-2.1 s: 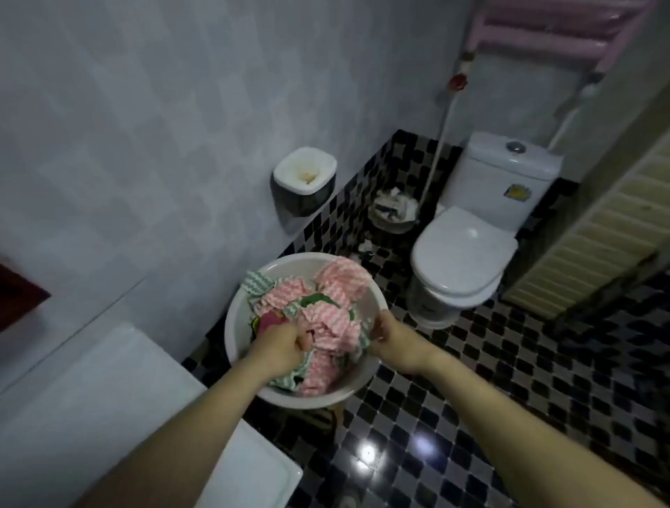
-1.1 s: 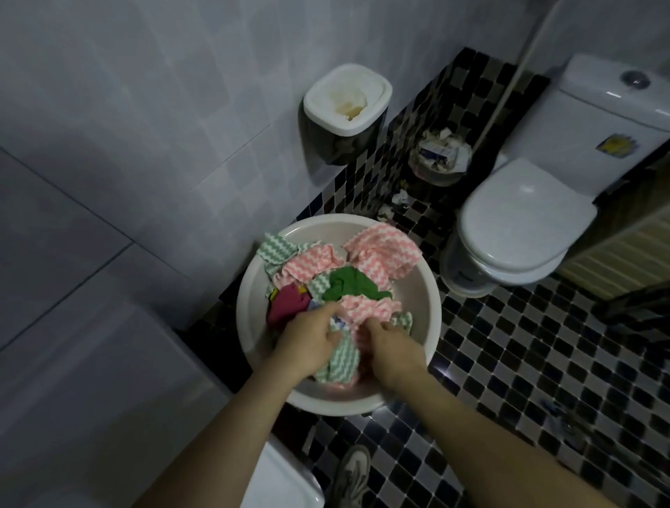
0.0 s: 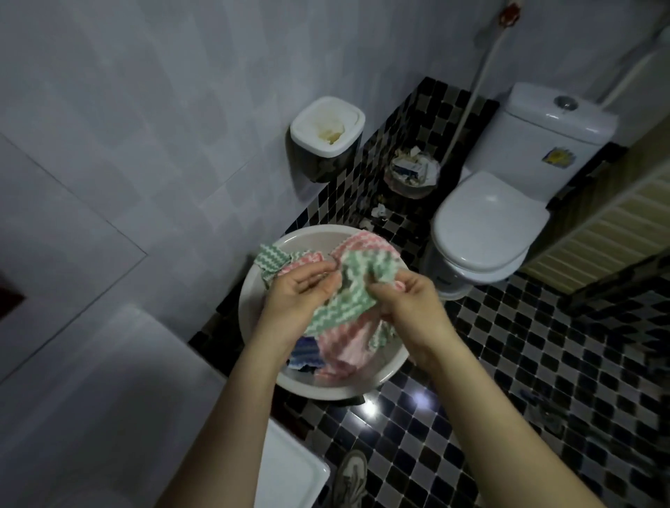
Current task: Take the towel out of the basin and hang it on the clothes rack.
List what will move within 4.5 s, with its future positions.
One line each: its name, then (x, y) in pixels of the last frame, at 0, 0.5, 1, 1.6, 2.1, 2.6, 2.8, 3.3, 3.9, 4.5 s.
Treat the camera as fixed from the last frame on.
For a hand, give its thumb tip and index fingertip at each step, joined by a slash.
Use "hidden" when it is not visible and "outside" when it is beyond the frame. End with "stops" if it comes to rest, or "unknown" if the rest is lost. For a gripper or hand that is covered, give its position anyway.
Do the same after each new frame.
blue and white zigzag towel: (305, 352) (329, 334) (415, 333) outside outside outside outside outside outside outside
green and white zigzag towel: (351, 290) (384, 315) (462, 319) outside outside outside outside outside outside outside
pink and white zigzag towel: (348, 340) (384, 355) (480, 360) outside hidden hidden outside outside outside outside
left hand: (340, 277)/(341, 265) (325, 333)/(321, 341) (435, 296)/(441, 294) outside outside outside outside outside outside outside
right hand: (367, 283)/(358, 279) (400, 310)/(403, 286) (460, 301)/(441, 264) outside outside outside outside outside outside outside

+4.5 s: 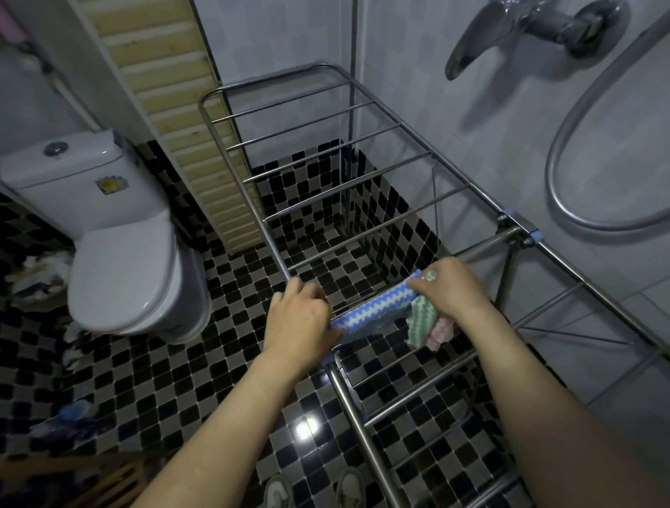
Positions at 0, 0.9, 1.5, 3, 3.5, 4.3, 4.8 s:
green and white zigzag towel: (421, 319) (430, 344) (426, 362) (412, 368) (431, 384) (436, 385) (441, 401)
pink and white zigzag towel: (441, 332) (451, 370) (475, 402) (471, 379) (473, 377) (485, 385) (496, 411)
left hand: (348, 323)/(330, 314) (430, 324)/(428, 314) (394, 309)/(405, 321) (357, 379)/(384, 356) (404, 415)/(396, 402) (405, 417)/(393, 401) (403, 419)/(401, 402)
right hand: (406, 279)/(424, 290) (427, 296)/(422, 299) (439, 353)/(431, 327) (451, 323)/(459, 329) (454, 316)/(459, 316) (468, 335)/(473, 342) (496, 360)/(492, 355)

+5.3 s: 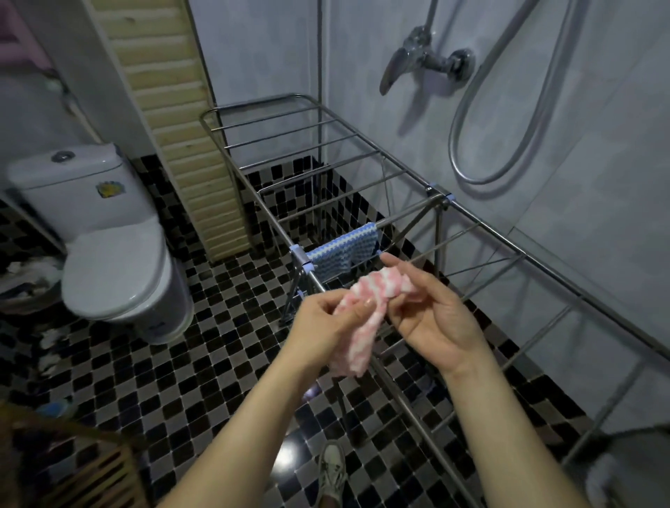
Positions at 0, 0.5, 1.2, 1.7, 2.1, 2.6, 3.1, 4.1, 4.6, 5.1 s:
pink and white zigzag towel: (364, 312) (382, 371) (470, 317) (457, 324) (460, 317) (456, 318) (440, 327) hidden hidden hidden
left hand: (376, 303)/(378, 306) (385, 295)/(387, 298) (397, 327)/(397, 308) (397, 342)/(392, 338) (399, 337)/(396, 341) (400, 345)/(397, 336) (397, 344)/(392, 342) outside outside outside
right hand: (399, 267)/(378, 262) (435, 293)/(430, 290) (457, 282)/(453, 273) (460, 296)/(464, 290) (453, 305)/(455, 298) (430, 317)/(422, 307) (429, 322)/(412, 313) outside outside outside

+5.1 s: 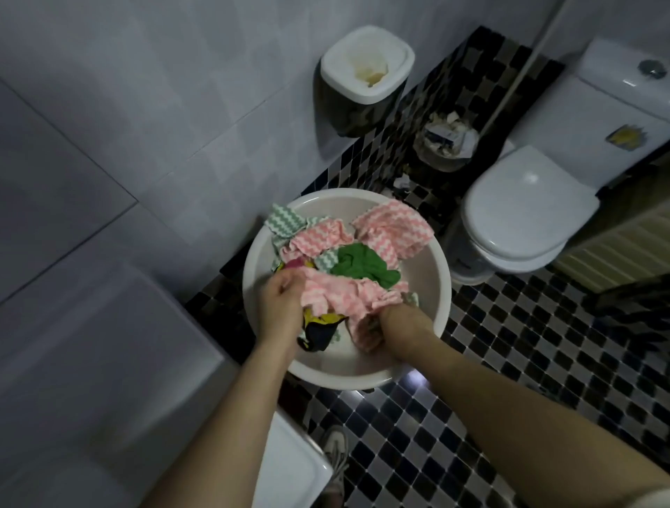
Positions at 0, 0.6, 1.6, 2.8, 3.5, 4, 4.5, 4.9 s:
magenta cloth with dark trim: (296, 265) (305, 275) (398, 259) outside hidden hidden hidden hidden
green and white zigzag towel: (408, 302) (388, 325) (477, 363) hidden hidden hidden hidden hidden
pink and white zigzag towel: (335, 294) (356, 310) (380, 335) outside hidden hidden hidden hidden
left hand: (301, 276)/(309, 273) (317, 285)/(308, 277) (404, 298)/(402, 297) unknown
right hand: (387, 323)/(379, 312) (398, 304)/(406, 319) (441, 274)/(413, 291) unknown

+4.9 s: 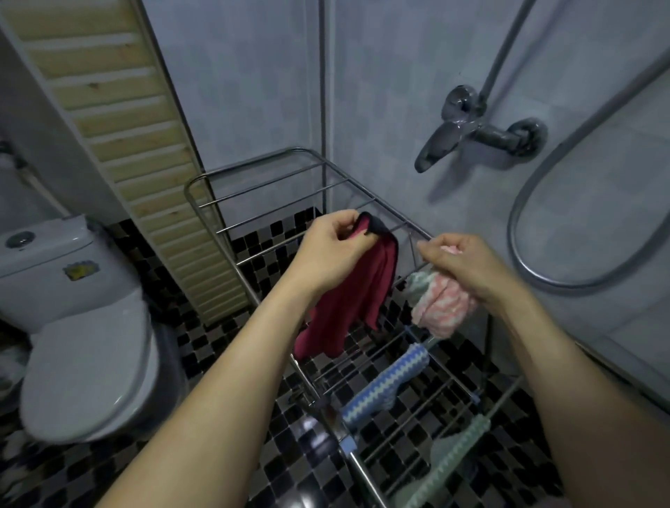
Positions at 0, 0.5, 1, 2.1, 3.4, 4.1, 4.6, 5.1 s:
magenta cloth with dark trim: (352, 288) (365, 278) (354, 316) (338, 340) (334, 333) stops
green and white zigzag towel: (419, 285) (435, 302) (407, 298) hidden (253, 320) (218, 308) (306, 255) (290, 264)
pink and white zigzag towel: (444, 303) (457, 312) (428, 303) (388, 320) (220, 312) (187, 320) (254, 301) (244, 288)
left hand: (376, 232)/(382, 234) (338, 219)/(359, 222) (295, 297)/(307, 303) (293, 321)/(298, 317) (218, 302)/(226, 297) (236, 273)/(235, 278) (282, 262)/(271, 262) (255, 265)/(248, 268)
right hand: (410, 244)/(422, 260) (417, 276)/(419, 278) (390, 266)/(399, 266) (368, 289)/(378, 297) (273, 298)/(263, 262) (254, 268)/(230, 217) (356, 237)/(354, 233) (321, 234)/(324, 237)

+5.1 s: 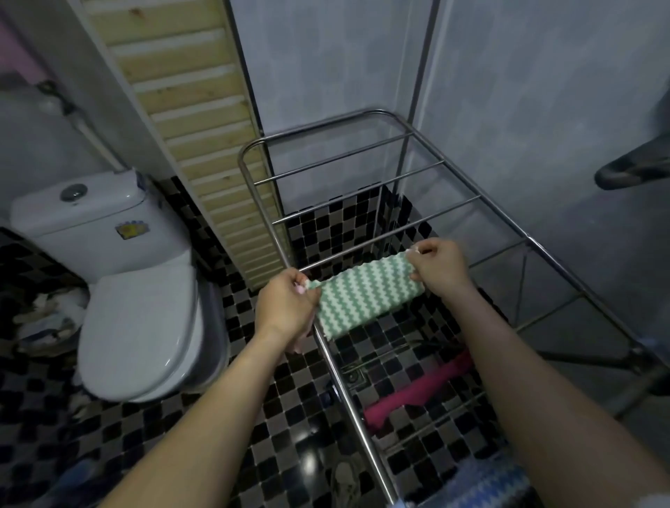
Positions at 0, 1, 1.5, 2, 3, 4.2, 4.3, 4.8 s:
green and white zigzag towel: (366, 292) (377, 310) (374, 312) (372, 317) (366, 321) stops
pink and white zigzag towel: (303, 314) hidden hidden hidden (280, 260) (334, 244) (340, 244) (331, 242)
left hand: (318, 285)/(309, 288) (340, 323)/(339, 328) (332, 311)/(331, 310) (336, 329)/(339, 324) (264, 233)/(271, 223) (302, 218)/(310, 217) (308, 230)/(311, 229) (291, 216)/(293, 217)
right hand: (408, 249)/(411, 253) (416, 294)/(432, 294) (426, 273)/(424, 269) (412, 292)/(408, 290) (283, 223)/(280, 233) (376, 226)/(371, 212) (391, 231)/(384, 229) (369, 191)/(368, 202)

